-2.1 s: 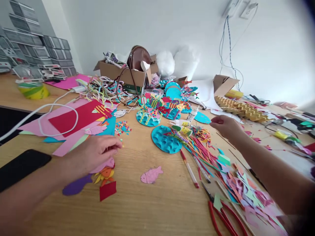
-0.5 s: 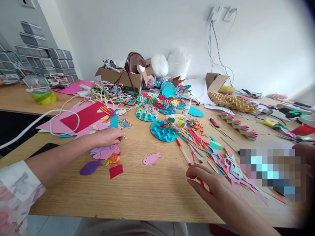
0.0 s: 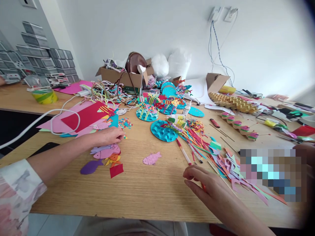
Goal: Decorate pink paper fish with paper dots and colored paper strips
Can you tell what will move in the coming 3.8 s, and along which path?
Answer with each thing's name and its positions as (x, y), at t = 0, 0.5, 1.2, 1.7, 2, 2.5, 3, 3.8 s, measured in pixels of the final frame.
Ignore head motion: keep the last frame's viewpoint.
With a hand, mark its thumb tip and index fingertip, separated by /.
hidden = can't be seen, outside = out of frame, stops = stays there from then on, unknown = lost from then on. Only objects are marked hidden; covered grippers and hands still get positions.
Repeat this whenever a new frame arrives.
green paper dot: (124, 136) (140, 150) (146, 155) (150, 155) (149, 157) hidden hidden hidden
left hand: (118, 140)/(119, 142) (138, 149)/(138, 148) (145, 154)/(144, 152) (142, 155)/(144, 158) (140, 162)/(145, 163) (142, 165)/(147, 164) stops
right hand: (188, 178)/(185, 183) (166, 163)/(164, 168) (149, 156)/(147, 157) (154, 156)/(151, 159) (153, 156)/(150, 159) (150, 158)/(149, 159) (149, 158)/(149, 158) (151, 157)/(149, 160)

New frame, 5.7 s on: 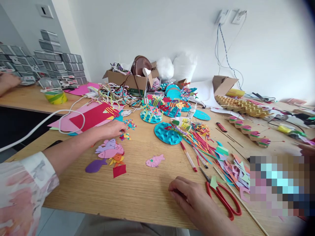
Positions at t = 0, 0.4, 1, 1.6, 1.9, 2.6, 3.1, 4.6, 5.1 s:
left hand: (121, 133)/(125, 135) (121, 135)/(123, 136) (122, 132)/(126, 135) (122, 130)/(127, 133) (123, 130)/(127, 131) (145, 138)/(152, 136) (151, 146)/(158, 147) (123, 135)/(123, 137) (124, 135)/(123, 137)
right hand: (175, 192)/(170, 199) (175, 193)/(171, 201) (174, 195)/(171, 202) (173, 197)/(171, 203) (173, 195)/(170, 202) (160, 153)/(160, 160) (154, 152)/(154, 154) (164, 173)/(163, 178) (163, 176)/(163, 181)

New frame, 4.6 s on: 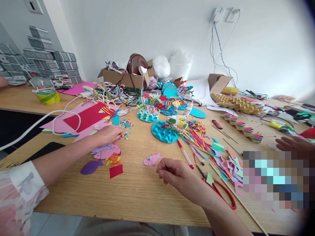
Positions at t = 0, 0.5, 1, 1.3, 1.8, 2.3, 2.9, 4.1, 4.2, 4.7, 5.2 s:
red paper dot: hidden hidden hidden hidden hidden hidden (122, 131) (132, 136) (135, 138) (138, 139) (142, 137)
left hand: (119, 135)/(120, 137) (120, 135)/(120, 137) (119, 133)/(120, 135) (120, 134)/(121, 136) (120, 130)/(120, 133) (120, 132)/(120, 133) (121, 132)/(122, 134) (134, 137)/(132, 136) (137, 139)/(135, 138) (139, 142)/(139, 140) (140, 141)/(142, 139)
right hand: (160, 172)/(160, 177) (160, 175)/(159, 180) (160, 178)/(160, 183) (161, 178)/(159, 184) (160, 179)/(160, 185) (157, 177)/(155, 183) (156, 179)/(154, 186) (149, 147)/(146, 148) (145, 141)/(143, 142) (140, 139)/(139, 141) (144, 138)/(144, 140)

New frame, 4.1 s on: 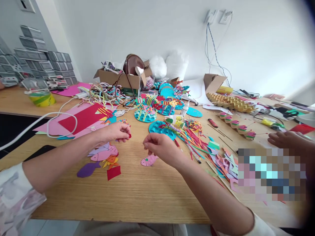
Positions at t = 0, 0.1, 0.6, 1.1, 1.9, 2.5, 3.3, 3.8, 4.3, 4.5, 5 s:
red paper dot: (130, 136) (132, 138) (136, 139) (140, 137) (145, 142) (149, 158) stops
left hand: (131, 137)/(130, 137) (134, 139)/(132, 138) (137, 142)/(136, 140) (138, 141)/(139, 139) (143, 145)/(141, 147) (140, 160)/(144, 164) (137, 162)/(143, 168) stops
right hand: (146, 146)/(144, 148) (143, 141)/(141, 142) (138, 139)/(136, 141) (141, 138)/(142, 140) (149, 144)/(148, 145) (153, 157)/(151, 159) (153, 158)/(150, 159) (153, 158)/(151, 158) (154, 155)/(151, 156) (154, 156)/(150, 159) (153, 157)/(149, 159)

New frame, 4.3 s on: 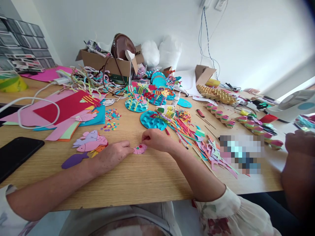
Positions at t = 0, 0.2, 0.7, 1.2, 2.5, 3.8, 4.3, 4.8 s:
red paper dot: hidden hidden hidden hidden (135, 146) (140, 150) stops
left hand: (127, 151)/(134, 155) (128, 151)/(134, 155) (128, 151)/(134, 155) (129, 149)/(134, 150) (137, 149)/(141, 140) (129, 149)/(135, 153) (129, 152)/(135, 154) (129, 151)/(134, 154)
right hand: (145, 143)/(142, 145) (145, 145)/(141, 147) (144, 145)/(140, 148) (147, 141)/(143, 144) (136, 148)/(137, 150) (141, 151)/(141, 152) (139, 151)/(140, 152) (139, 150)/(140, 152)

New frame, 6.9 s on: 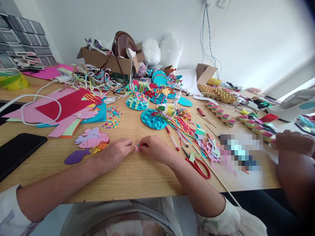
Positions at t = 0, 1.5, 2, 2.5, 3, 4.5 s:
left hand: (131, 149)/(135, 151) (131, 144)/(135, 140) (135, 143)/(137, 136) (124, 144)/(128, 145) (128, 145)/(132, 149) (131, 148)/(134, 152)
right hand: (141, 147)/(140, 151) (150, 138)/(147, 142) (137, 145)/(135, 146) (144, 132)/(141, 134) (123, 122)/(119, 122) (120, 122)/(117, 122)

